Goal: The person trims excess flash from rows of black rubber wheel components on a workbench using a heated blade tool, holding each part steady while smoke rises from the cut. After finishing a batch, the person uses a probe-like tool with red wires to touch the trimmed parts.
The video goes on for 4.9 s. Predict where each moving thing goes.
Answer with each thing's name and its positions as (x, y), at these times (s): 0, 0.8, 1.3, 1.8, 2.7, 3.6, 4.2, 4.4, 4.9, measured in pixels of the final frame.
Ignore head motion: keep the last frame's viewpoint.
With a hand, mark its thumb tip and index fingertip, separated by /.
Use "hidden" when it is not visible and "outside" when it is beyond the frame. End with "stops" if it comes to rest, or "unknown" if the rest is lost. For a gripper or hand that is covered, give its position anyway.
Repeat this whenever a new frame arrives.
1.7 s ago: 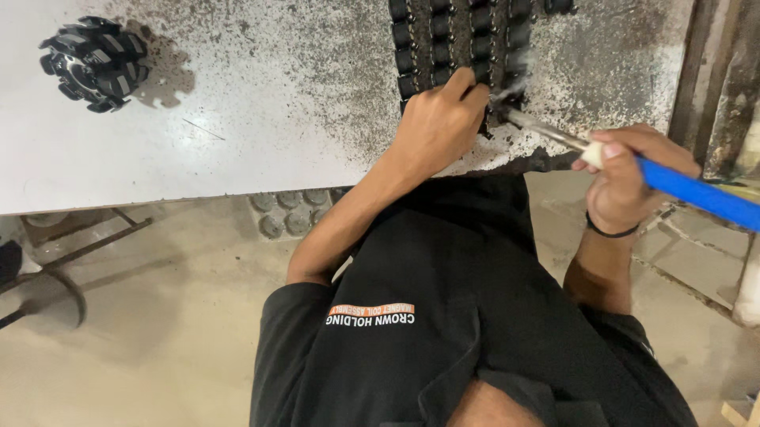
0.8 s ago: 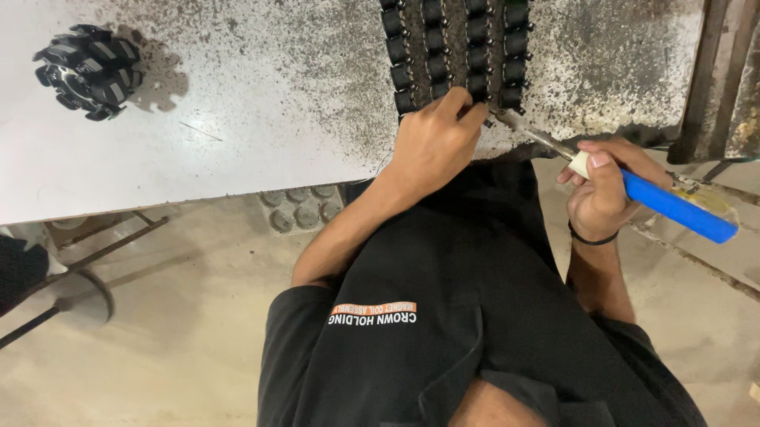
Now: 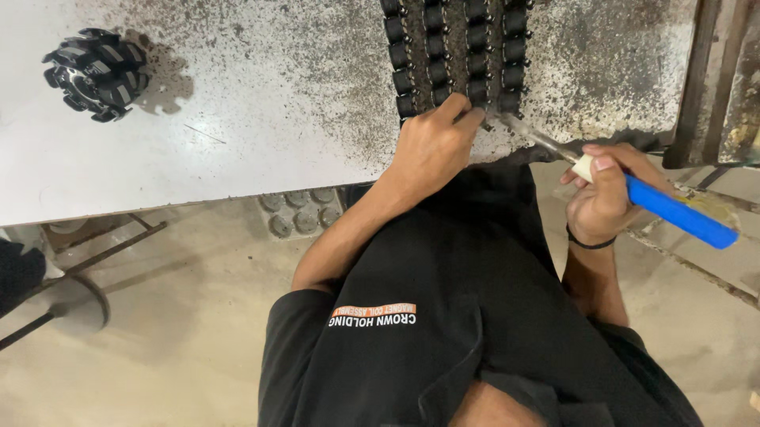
blue-handled soldering iron: (594, 172) (653, 156) (604, 173) (605, 173) (616, 168) (607, 150) (615, 145) stops
left hand: (466, 127)/(479, 114) (475, 139)/(479, 124) (486, 124)/(499, 105) (489, 127)/(501, 111) (485, 119)/(501, 105) (481, 93)/(507, 67) (494, 99)/(505, 84) (491, 94)/(505, 80) (492, 92)/(506, 80)
right hand: (607, 162)/(598, 151) (679, 148)/(652, 141) (624, 165)/(614, 157) (627, 163)/(615, 160) (632, 160)/(616, 154) (628, 143)/(616, 133) (637, 138)/(633, 128) (633, 139)/(631, 129) (634, 132)/(622, 126)

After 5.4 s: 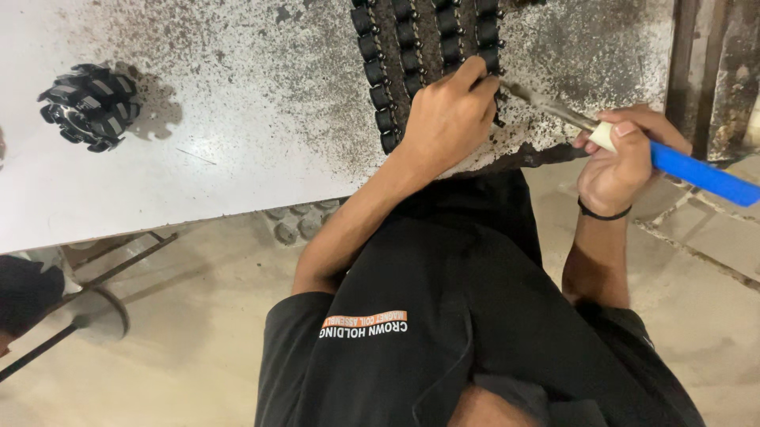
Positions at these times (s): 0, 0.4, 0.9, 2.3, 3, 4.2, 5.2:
blue-handled soldering iron: (610, 139) (611, 136) (611, 135) (594, 119) (599, 117) (592, 92) (596, 90)
left hand: (486, 98)/(491, 86) (485, 93)/(493, 80) (485, 93)/(491, 80) (474, 72)/(484, 58) (476, 65)/(485, 57) (465, 38)/(480, 28) (473, 32)/(485, 26)
right hand: (635, 126)/(627, 117) (631, 128)/(623, 118) (629, 123)/(625, 114) (612, 106)/(608, 97) (615, 107)/(606, 98) (608, 79)/(596, 71) (616, 76)/(601, 68)

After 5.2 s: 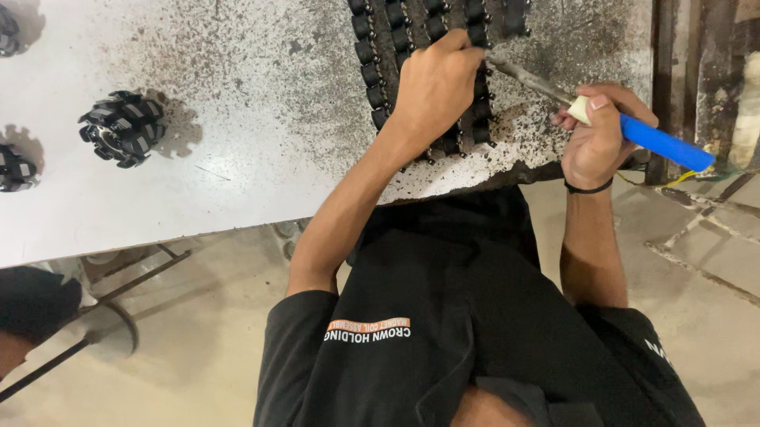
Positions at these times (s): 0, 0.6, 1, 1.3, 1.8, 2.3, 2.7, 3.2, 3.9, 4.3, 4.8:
blue-handled soldering iron: (589, 113) (606, 103) (591, 81) (587, 83) (589, 80) (588, 82) (595, 80) (608, 75) (587, 51) (589, 50) (591, 45)
thin solder wire: hidden hidden hidden hidden hidden hidden hidden (382, 180) (366, 191) hidden hidden
left hand: (471, 61)/(481, 56) (476, 53)/(474, 51) outside (460, 42)/(471, 30) (469, 38)/(474, 33) (472, 41)/(476, 30) (469, 35)/(474, 36) (470, 33)/(477, 18) (457, 25)/(465, 15) (459, 22)/(467, 12) (467, 17)/(473, 9)
right hand: (607, 100)/(593, 92) (623, 89)/(620, 77) (606, 65)/(591, 61) (604, 67)/(587, 63) (603, 66)/(583, 64) (605, 66)/(585, 66) (611, 65)/(595, 61) (631, 57)/(626, 48) (603, 36)/(589, 33) (607, 32)/(591, 29) (610, 25)/(595, 26)

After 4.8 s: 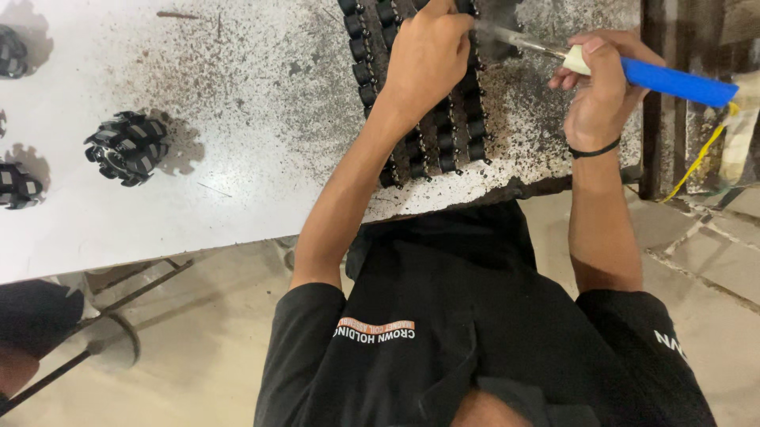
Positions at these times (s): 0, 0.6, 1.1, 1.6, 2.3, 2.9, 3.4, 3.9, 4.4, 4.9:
blue-handled soldering iron: (584, 62) (588, 64) (587, 63) (579, 45) (585, 48) (591, 46) (596, 46) (589, 9) (583, 12) (589, 8)
right hand: (602, 42)/(588, 43) (606, 47)/(591, 44) (606, 45)/(590, 44) (589, 35)/(578, 22) (600, 36)/(591, 25) (605, 35)/(593, 26) (616, 31)/(600, 21) outside outside outside

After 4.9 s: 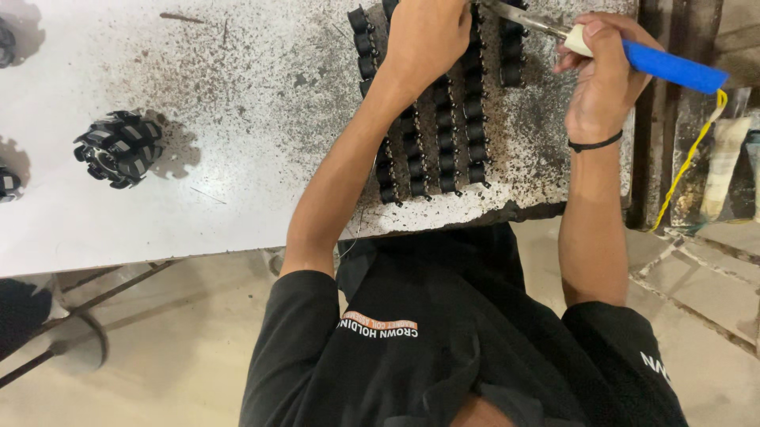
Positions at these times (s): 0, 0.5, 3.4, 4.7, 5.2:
blue-handled soldering iron: (585, 43) (588, 40) (585, 18) (622, 10) (620, 16)
thin solder wire: (372, 173) (372, 177) (372, 168) (379, 144) (380, 143)
left hand: (467, 6)/(463, 3) (463, 9)/outside outside outside outside
right hand: (602, 28)/(592, 24) (604, 23)/(593, 27) (604, 0)/(591, 7) outside outside/(623, 3)

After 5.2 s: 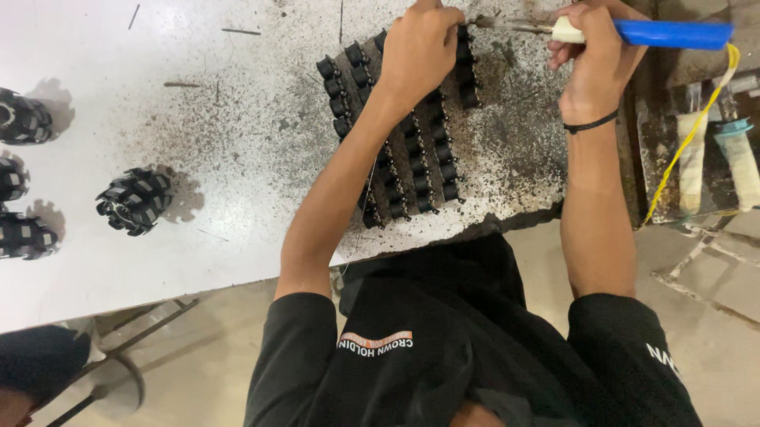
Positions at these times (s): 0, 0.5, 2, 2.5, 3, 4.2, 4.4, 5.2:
blue-handled soldering iron: (576, 31) (580, 30) (573, 32) (574, 61) (578, 60) (577, 64) (578, 65) (580, 92)
thin solder wire: (372, 171) (374, 178) (378, 174) (387, 176) (389, 173) (390, 177) (391, 177) (389, 194)
left hand: (453, 23)/(460, 18) (460, 21)/(460, 22) (460, 17)/(460, 15) (454, 52)/(463, 45) (461, 47)/(465, 44) (461, 45)/(465, 42) (462, 44)/(465, 40) (459, 73)/(468, 64)
right hand: (586, 11)/(577, 19) (593, 9)/(580, 20) (587, 11)/(577, 18) (587, 47)/(575, 49) (588, 43)/(574, 48) (595, 46)/(580, 50) (592, 48)/(576, 50) (597, 77)/(582, 76)

